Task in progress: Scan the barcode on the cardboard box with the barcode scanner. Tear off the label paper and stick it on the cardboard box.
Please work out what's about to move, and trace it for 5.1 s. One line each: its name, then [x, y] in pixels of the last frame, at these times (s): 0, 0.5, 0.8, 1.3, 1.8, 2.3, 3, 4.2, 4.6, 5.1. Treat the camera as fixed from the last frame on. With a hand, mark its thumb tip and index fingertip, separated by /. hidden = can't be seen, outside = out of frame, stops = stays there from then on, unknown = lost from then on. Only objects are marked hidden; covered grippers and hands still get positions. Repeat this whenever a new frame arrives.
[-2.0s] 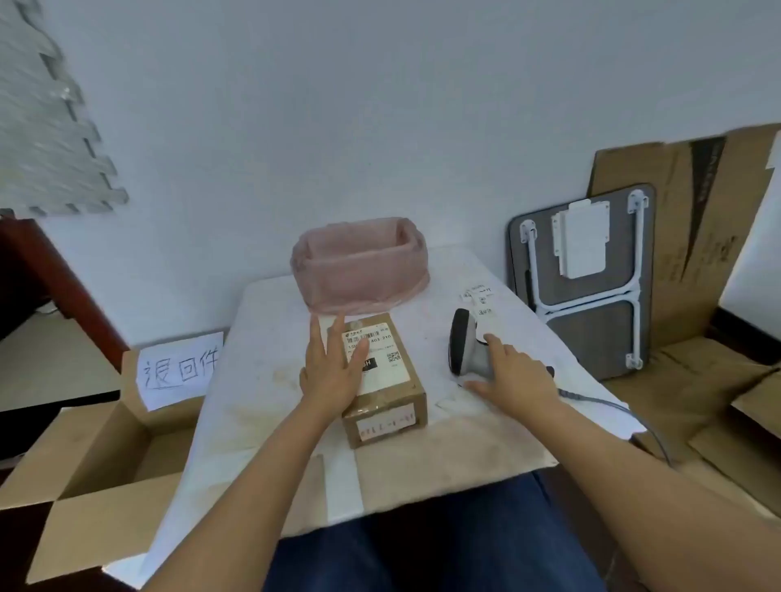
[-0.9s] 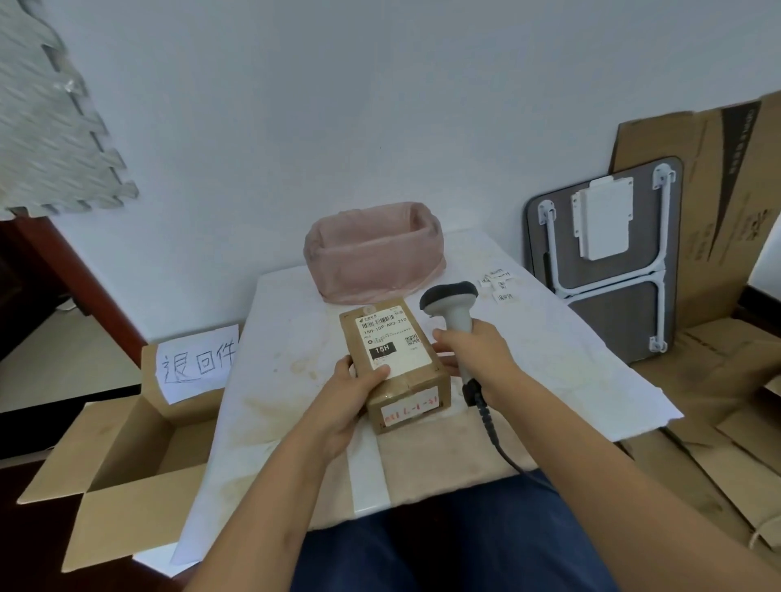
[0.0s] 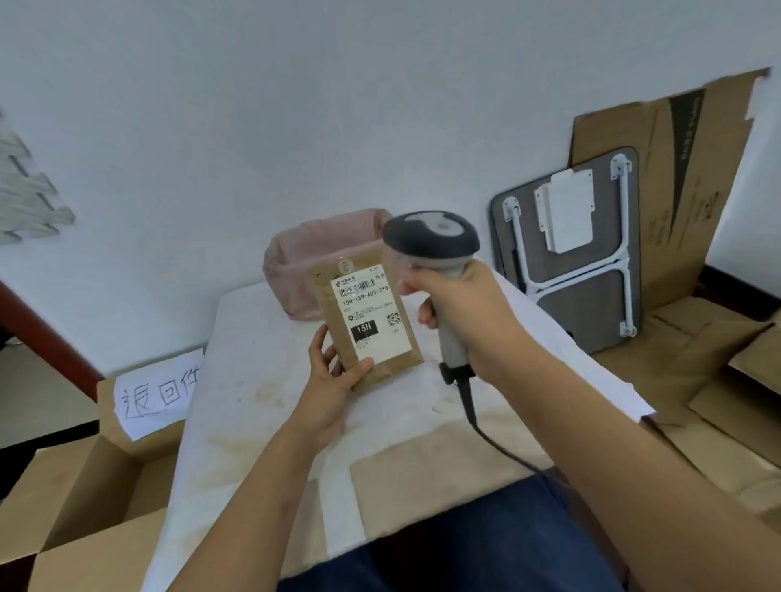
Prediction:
small cardboard parcel with shipping label: [366, 319] [360, 310] [359, 310] [359, 310] [358, 311] [358, 311] [370, 314] [376, 343] [376, 379] [379, 386]
gray and black barcode scanner: [442, 281] [410, 359] [415, 358] [418, 355] [417, 353] [415, 345] [464, 349] [453, 359] [477, 356] [477, 356]
left hand: [371, 365]/[331, 324] [379, 361]/[334, 321] [375, 360]/[331, 321] [377, 360]/[334, 321] [376, 359]/[334, 321] [376, 360]/[334, 321] [375, 361]/[333, 323] [374, 363]/[343, 341] [368, 384]/[338, 369] [356, 338]/[346, 315]
right hand: [405, 277]/[405, 279] [384, 366]/[395, 369] [389, 366]/[402, 384] [395, 360]/[399, 383] [395, 359]/[410, 384] [396, 356]/[408, 371] [463, 369]/[472, 349] [433, 333]/[467, 301] [413, 337]/[418, 310] [470, 314]/[454, 303]

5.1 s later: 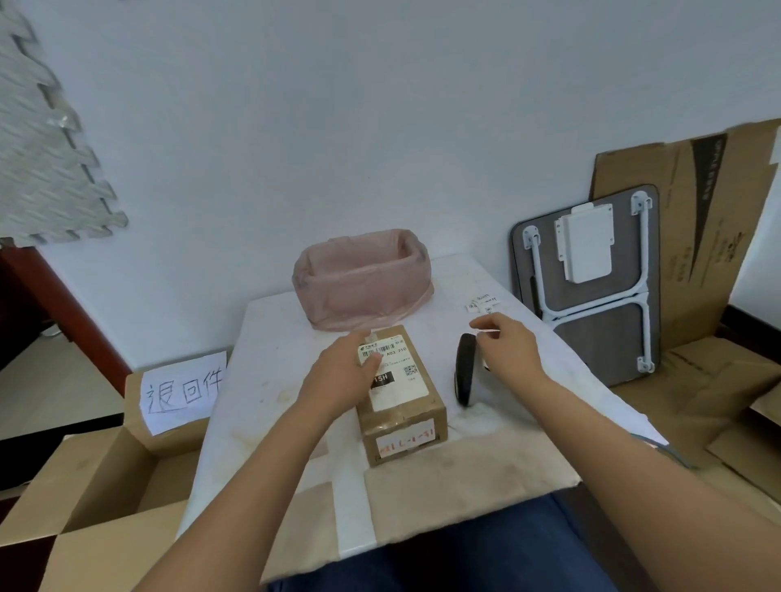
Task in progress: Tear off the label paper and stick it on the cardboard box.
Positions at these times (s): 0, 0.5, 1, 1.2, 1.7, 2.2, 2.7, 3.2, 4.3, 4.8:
small white handwritten sticker label: [491, 323] [491, 323] [492, 322] [494, 310] [438, 293] [374, 319] [362, 336] [380, 343] [386, 339] [391, 338]
left hand: [378, 349]/[369, 327] [429, 296]/[430, 287] [446, 293]/[450, 289] [449, 291]/[454, 290] [428, 290]/[431, 287] [361, 316]/[369, 320] [340, 330]/[341, 315] [376, 343]/[378, 338] [384, 343]/[387, 337] [390, 344]/[398, 340]
right hand: [488, 334]/[472, 323] [503, 312]/[504, 307] [502, 324]/[500, 324] [507, 316]/[505, 319] [446, 298]/[444, 290] [389, 319]/[383, 323] [379, 336]/[375, 345] [387, 337]/[379, 345] [392, 342]/[392, 343] [395, 340]/[395, 345]

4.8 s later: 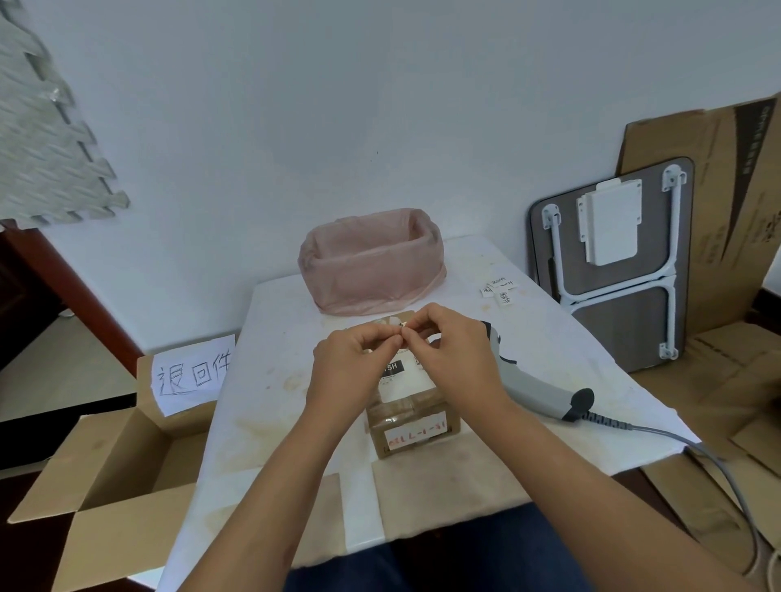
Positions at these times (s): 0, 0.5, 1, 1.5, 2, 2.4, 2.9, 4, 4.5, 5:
small white handwritten sticker label: [402, 326] [408, 325] [408, 327] [404, 327] [403, 332] [399, 323] [406, 326] [385, 314] [329, 287] [334, 273]
white sticker backing paper: hidden hidden hidden hidden hidden hidden hidden [415, 316] [376, 243] [370, 243]
left hand: [400, 333]/[409, 327] [408, 333]/[417, 328] [411, 331]/[421, 332] [403, 332]/[409, 335] [399, 336]/[405, 342] [396, 327]/[402, 327] [402, 327]/[409, 331] [374, 318]/[385, 325] [321, 284]/[331, 292] [326, 271]/[335, 278]
right hand: [406, 328]/[405, 333] [411, 330]/[413, 336] [412, 334]/[415, 337] [407, 333]/[405, 337] [408, 334]/[408, 339] [404, 330]/[405, 322] [412, 325]/[409, 326] [425, 321]/[424, 313] [389, 243]/[382, 236] [375, 232]/[366, 238]

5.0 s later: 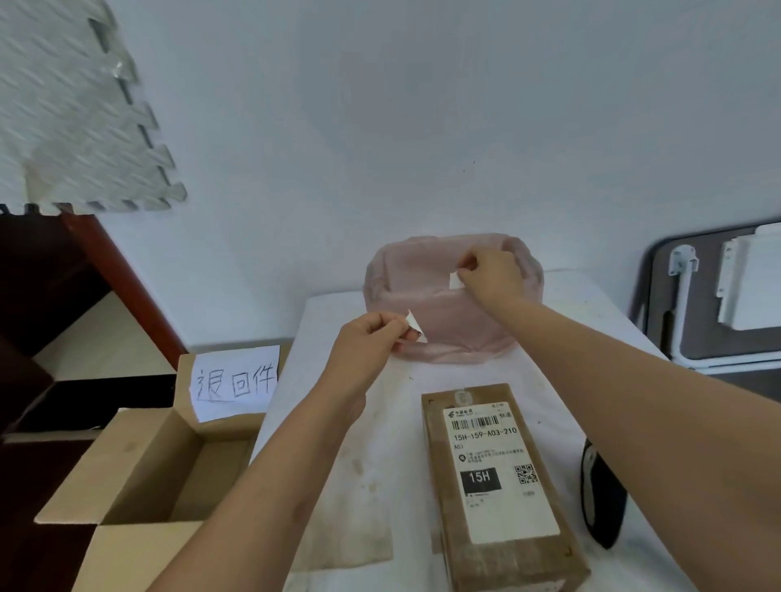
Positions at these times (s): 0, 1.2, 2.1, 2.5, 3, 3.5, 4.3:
small white handwritten sticker label: [415, 327] [513, 451] [502, 464] [502, 455] stops
left hand: [404, 322]/[416, 335] [509, 439]/[504, 448] [494, 453]/[486, 457] [483, 444]/[483, 454] [481, 444]/[481, 457] stops
right hand: [466, 268]/[452, 273] [528, 426]/[523, 414] [526, 451]/[518, 433] [522, 447]/[511, 418] [517, 446]/[505, 414] [515, 445]/[503, 416] [517, 448]/[517, 422]

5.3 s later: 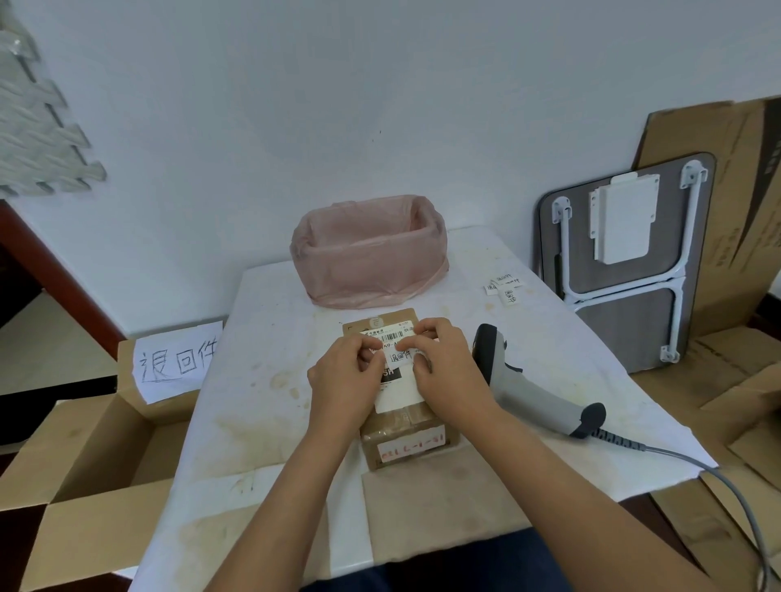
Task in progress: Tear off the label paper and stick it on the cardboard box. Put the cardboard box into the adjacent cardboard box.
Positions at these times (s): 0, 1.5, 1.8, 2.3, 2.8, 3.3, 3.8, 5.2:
small cardboard parcel with shipping label: [399, 389] [399, 389] [399, 389] [399, 389] [393, 389] [340, 344] [218, 343] [217, 440]
small white handwritten sticker label: [398, 355] [402, 356] [402, 355] [402, 356] [395, 356] [353, 324] [235, 324] [223, 433]
left hand: [377, 350]/[382, 345] [368, 388]/[386, 369] [367, 385]/[398, 363] [363, 374]/[395, 359] [379, 387]/[374, 370] [332, 376]/[289, 322] [212, 373]/[182, 338] [200, 450]/[209, 445]
right hand: [418, 353]/[400, 345] [422, 352]/[412, 334] [423, 353]/[412, 335] [430, 346]/[420, 338] [427, 336]/[426, 331] [373, 328]/[384, 307] [300, 317]/[292, 305] [226, 340]/[210, 334]

